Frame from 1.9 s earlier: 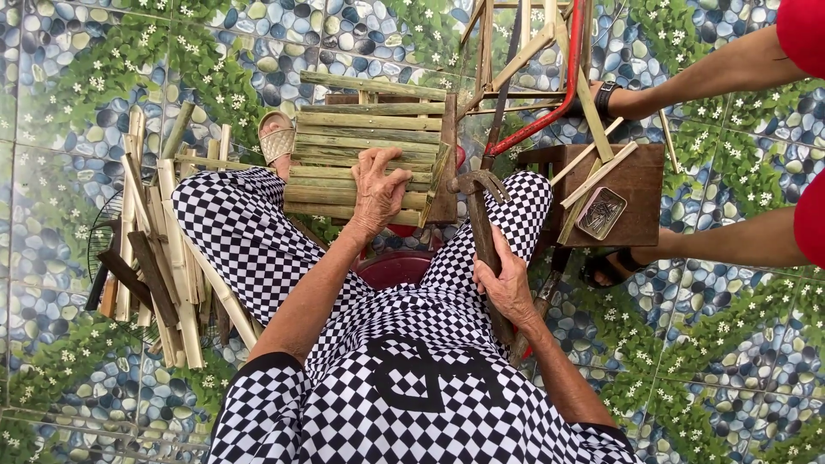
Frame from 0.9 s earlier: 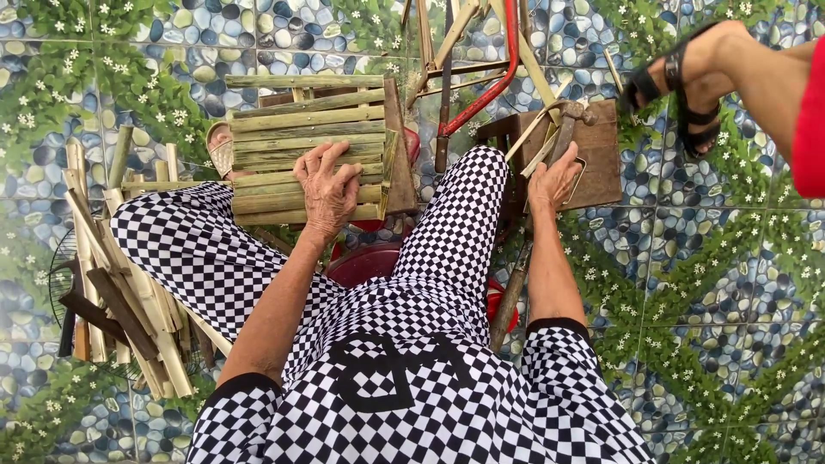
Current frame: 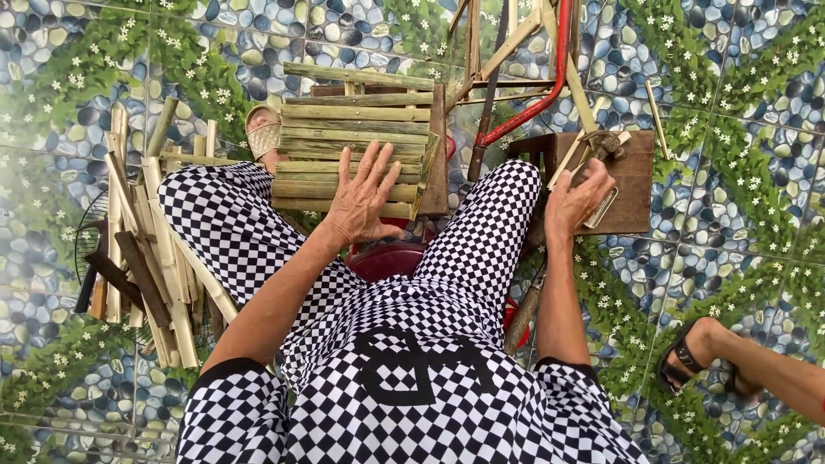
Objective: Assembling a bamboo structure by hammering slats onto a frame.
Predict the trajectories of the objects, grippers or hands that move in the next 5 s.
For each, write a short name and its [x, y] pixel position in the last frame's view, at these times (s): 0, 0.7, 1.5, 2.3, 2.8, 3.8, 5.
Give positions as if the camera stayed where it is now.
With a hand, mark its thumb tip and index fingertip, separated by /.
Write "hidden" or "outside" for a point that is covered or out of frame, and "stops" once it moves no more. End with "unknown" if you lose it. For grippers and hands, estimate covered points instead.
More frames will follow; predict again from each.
left hand: [404, 235]/[400, 166] [372, 220]/[399, 166] [379, 218]/[401, 162] [390, 220]/[401, 163] [389, 225]/[402, 168] [403, 203]/[404, 166] [303, 121]/[294, 106]
right hand: [567, 173]/[592, 164] [410, 217]/[417, 202] [411, 218]/[418, 218] [419, 96]/[426, 105] [427, 111]/[430, 118] [432, 147]/[432, 144] [408, 171]/[414, 170]

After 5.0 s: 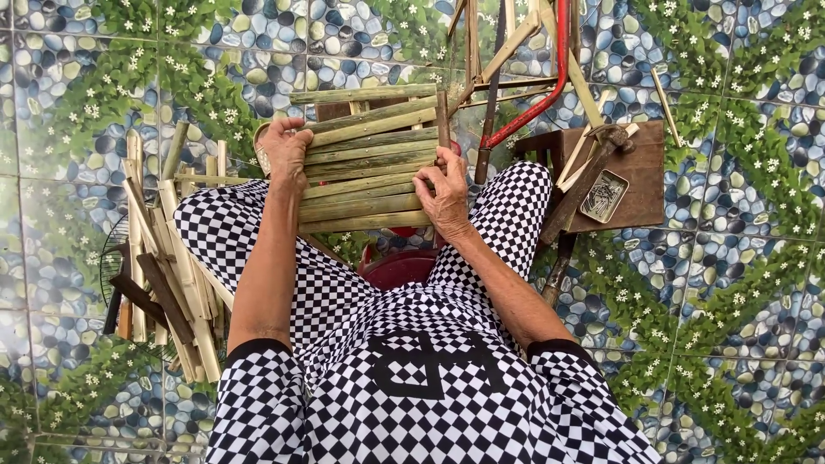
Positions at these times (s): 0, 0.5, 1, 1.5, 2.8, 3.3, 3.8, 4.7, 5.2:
left hand: [309, 134]/[299, 121] [311, 138]/[305, 123] [318, 134]/[311, 135] [317, 136]/[310, 140] [305, 132]/[305, 138] [300, 144]/[304, 154] [307, 163]/[311, 183] [309, 164]/[307, 176] [309, 168]/[304, 174]
right hand: [414, 176]/[420, 175] [415, 172]/[421, 172] [412, 178]/[423, 171] [412, 173]/[418, 172] [419, 107]/[434, 108] [422, 115]/[432, 108] [411, 221]/[415, 233] [372, 232]/[374, 241] [376, 234]/[378, 241]

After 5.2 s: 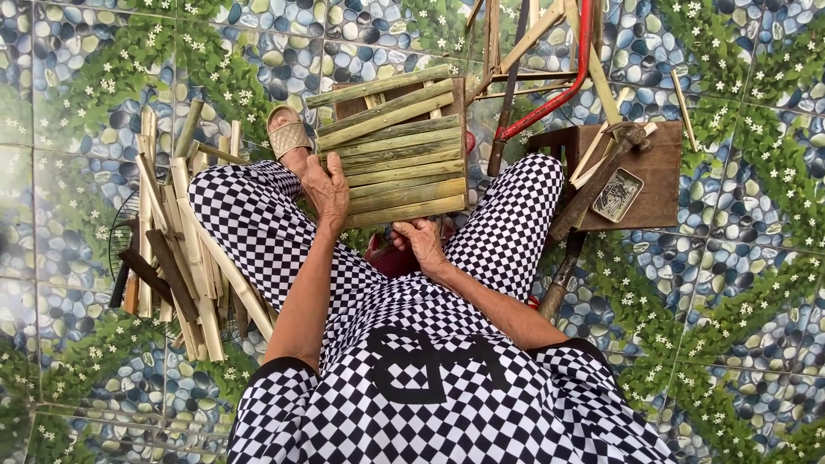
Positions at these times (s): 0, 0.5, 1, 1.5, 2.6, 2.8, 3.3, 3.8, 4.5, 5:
claw hammer with wooden handle: [596, 180] [596, 180] [596, 180] [596, 180] [596, 180] [596, 180] [596, 180] [603, 175] [646, 170] [503, 167]
left hand: [329, 153]/[324, 160] [327, 130]/[324, 137] [325, 132]/[310, 132] [326, 129]/[321, 140] [445, 183]/[445, 146] [446, 183]/[445, 146] [447, 185]/[446, 147] [425, 218]/[442, 147] [432, 219]/[441, 147] [423, 217]/[442, 149]
right hand: [393, 224]/[394, 231] [394, 225]/[395, 232] [396, 225]/[397, 232] [398, 224]/[400, 232] [406, 221]/[404, 231] [405, 221]/[404, 229] [602, 186]/[610, 186] [575, 197]/[605, 197] [600, 190]/[613, 190] [471, 197]/[485, 190]

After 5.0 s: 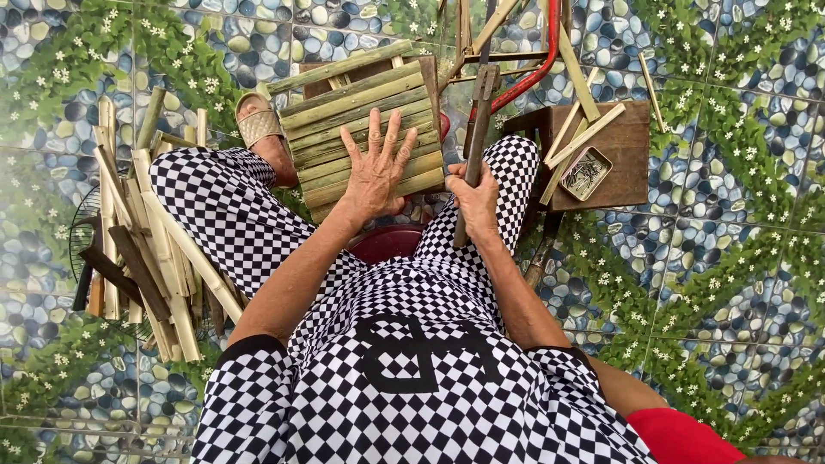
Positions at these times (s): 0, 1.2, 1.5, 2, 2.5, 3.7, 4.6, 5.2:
claw hammer with wooden handle: [477, 144] [467, 154] [481, 143] [444, 164] [428, 153] [443, 142] [454, 140] [444, 185]
left hand: [400, 201]/[416, 129] [371, 204]/[399, 135] [374, 203]/[400, 137] [408, 207]/[409, 163] [403, 229]/[389, 200] [426, 220]/[422, 186] [406, 140]/[401, 104] [400, 137]/[402, 102]
right hand: [447, 178]/[460, 170] [450, 173]/[462, 179] [476, 173]/[490, 169] [429, 195]/[442, 184] [407, 181]/[425, 165] [419, 174]/[435, 161] [433, 173]/[441, 163] [447, 219]/[453, 204]

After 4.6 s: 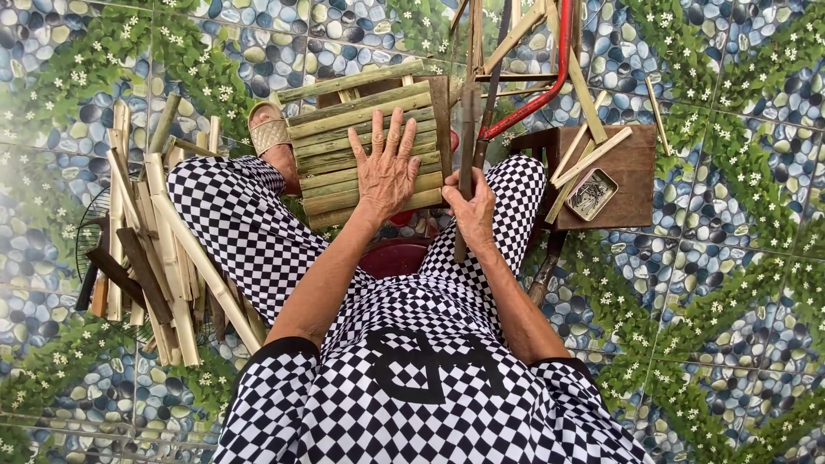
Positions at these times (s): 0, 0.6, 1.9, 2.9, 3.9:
claw hammer with wooden handle: [467, 157] [454, 200] [464, 205] [463, 201] [450, 139]
left hand: [418, 155]/[415, 119] [412, 152]/[416, 117] [414, 138]/[412, 103] [414, 141]/[414, 105] [407, 132]/[399, 96]
right hand: [443, 187]/[452, 178] [455, 233]/[461, 218] [475, 230]/[483, 217] [469, 229]/[477, 223] [456, 166]/[463, 155]

